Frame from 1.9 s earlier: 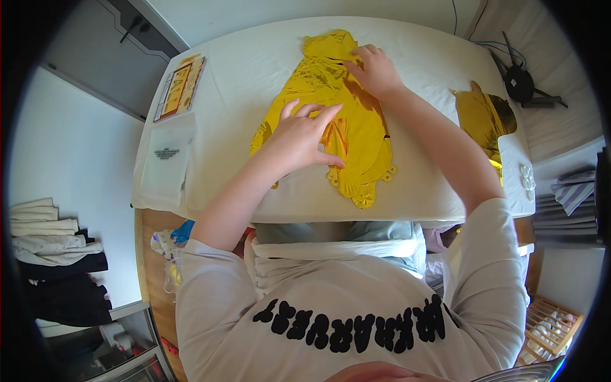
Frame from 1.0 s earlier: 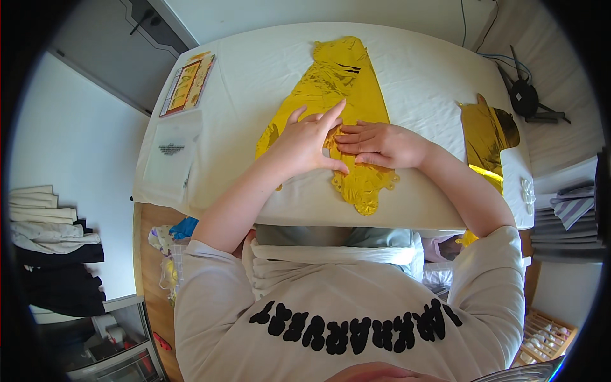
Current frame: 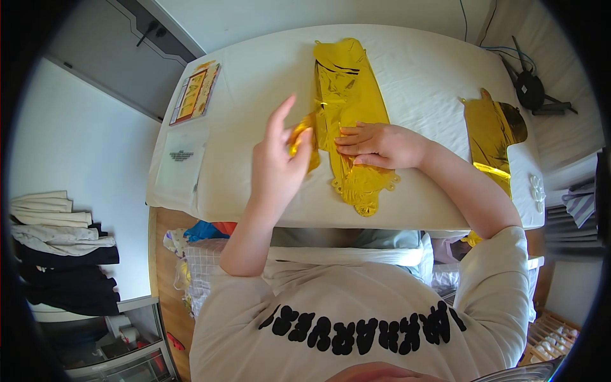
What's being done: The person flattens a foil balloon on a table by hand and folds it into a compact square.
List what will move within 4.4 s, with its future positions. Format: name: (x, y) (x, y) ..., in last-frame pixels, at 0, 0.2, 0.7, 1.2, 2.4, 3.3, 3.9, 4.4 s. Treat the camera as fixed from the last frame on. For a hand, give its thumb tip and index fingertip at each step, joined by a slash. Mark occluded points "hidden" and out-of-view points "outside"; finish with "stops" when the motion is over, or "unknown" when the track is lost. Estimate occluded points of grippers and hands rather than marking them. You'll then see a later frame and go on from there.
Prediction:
left hand: (307, 134)/(289, 99) (355, 120)/(337, 81) (326, 104)/(324, 80) (336, 119)/(340, 90) (339, 124)/(345, 96) (341, 120)/(347, 95) (333, 111)/(324, 81) (332, 111)/(324, 84)

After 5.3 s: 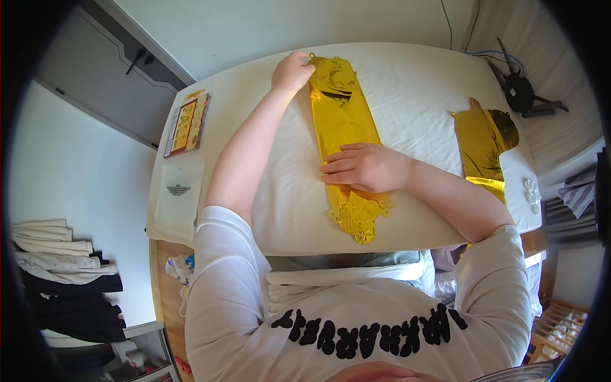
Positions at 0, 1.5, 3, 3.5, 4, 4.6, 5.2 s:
gold foil figure balloon with red cheeks: (347, 139) (348, 140) (349, 141) (350, 145) (352, 146) (359, 145) (355, 148)
left hand: (312, 67)/(305, 56) (314, 125)/(311, 94) (333, 155)/(340, 124) (338, 156)/(342, 125) (343, 166)/(341, 123) (346, 164)/(346, 121) (350, 163)/(346, 120)
right hand: (347, 186)/(325, 179) (348, 187)/(324, 180) (351, 178)/(333, 168) (376, 129)/(372, 122) (374, 129)/(371, 124) (382, 153)/(402, 146) (390, 160)/(381, 140)

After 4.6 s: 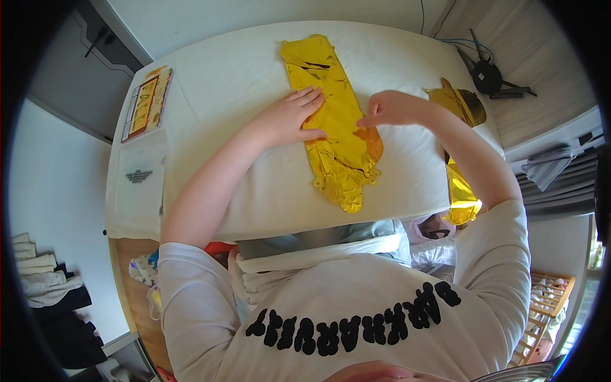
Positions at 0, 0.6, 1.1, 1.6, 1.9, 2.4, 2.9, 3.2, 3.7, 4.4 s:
right hand: (360, 125)/(377, 119) (375, 129)/(366, 108) (375, 124)/(358, 125) (375, 143)/(364, 142) (350, 139)/(339, 134) (353, 153)/(347, 136) (352, 165)/(339, 121) (352, 172)/(341, 123) (353, 173)/(341, 122) (337, 170)/(325, 161)

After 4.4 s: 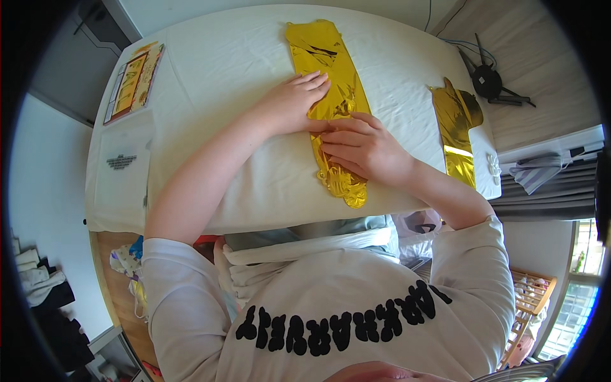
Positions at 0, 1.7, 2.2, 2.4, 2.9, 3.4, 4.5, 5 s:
gold foil figure balloon with red cheeks: (337, 108) (336, 107) (335, 109) (340, 120) (347, 146) (348, 149) (349, 129) (349, 116)
right hand: (338, 161)/(328, 151) (365, 128)/(361, 98) (375, 130)/(360, 116) (376, 147)/(362, 134) (381, 187)/(362, 175) (380, 192)/(362, 181) (381, 181)/(365, 170) (373, 151)/(362, 147)

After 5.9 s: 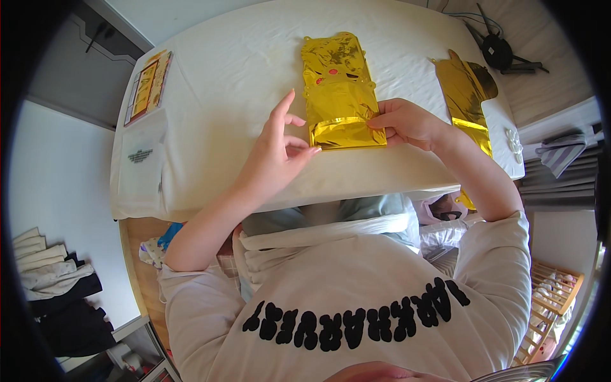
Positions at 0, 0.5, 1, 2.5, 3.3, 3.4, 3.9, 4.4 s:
gold foil figure balloon with red cheeks: (342, 95) (341, 95) (341, 96) (341, 95) (340, 117) (338, 116) (337, 116) (341, 127)
left hand: (313, 149)/(291, 96) (327, 187)/(323, 152) (339, 203)/(324, 156) (347, 202)/(330, 154) (326, 203)/(332, 177) (325, 199)/(332, 176) (322, 199)/(330, 176) (314, 208)/(324, 192)
right hand: (368, 120)/(357, 120) (368, 120)/(358, 121) (368, 120)/(358, 121) (366, 175)/(362, 151) (378, 195)/(374, 180) (388, 190)/(386, 174) (389, 173)/(393, 156) (382, 207)/(378, 179)

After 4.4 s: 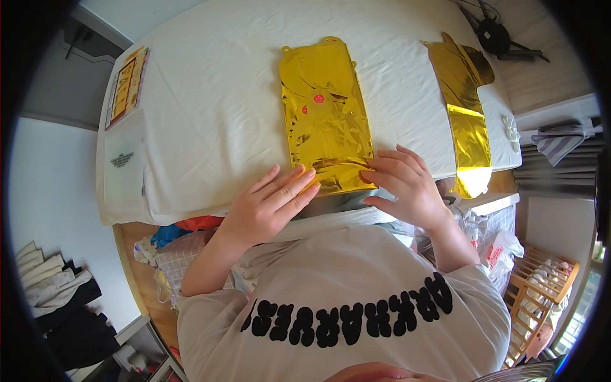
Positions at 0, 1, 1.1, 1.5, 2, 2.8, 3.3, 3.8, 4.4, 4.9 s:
gold foil figure balloon with red cheeks: (327, 117) (326, 119) (327, 118) (328, 119) (328, 119) (327, 117) (327, 117) (328, 117) (327, 116) (330, 130)
left hand: (301, 204)/(310, 187) (301, 205)/(303, 122) (301, 204)/(303, 125) (299, 206)/(306, 125) (287, 124)/(290, 96) (288, 64)/(298, 45) (283, 110)/(276, 100) (284, 114)/(284, 96) (279, 118)/(278, 78) (300, 199)/(308, 147)
right hand: (373, 200)/(368, 172) (374, 196)/(348, 134) (375, 194)/(354, 137) (372, 189)/(358, 143) (371, 164)/(358, 140) (371, 164)/(358, 140) (372, 166)/(358, 140) (371, 166)/(358, 141) (372, 166)/(358, 140) (378, 180)/(362, 154)

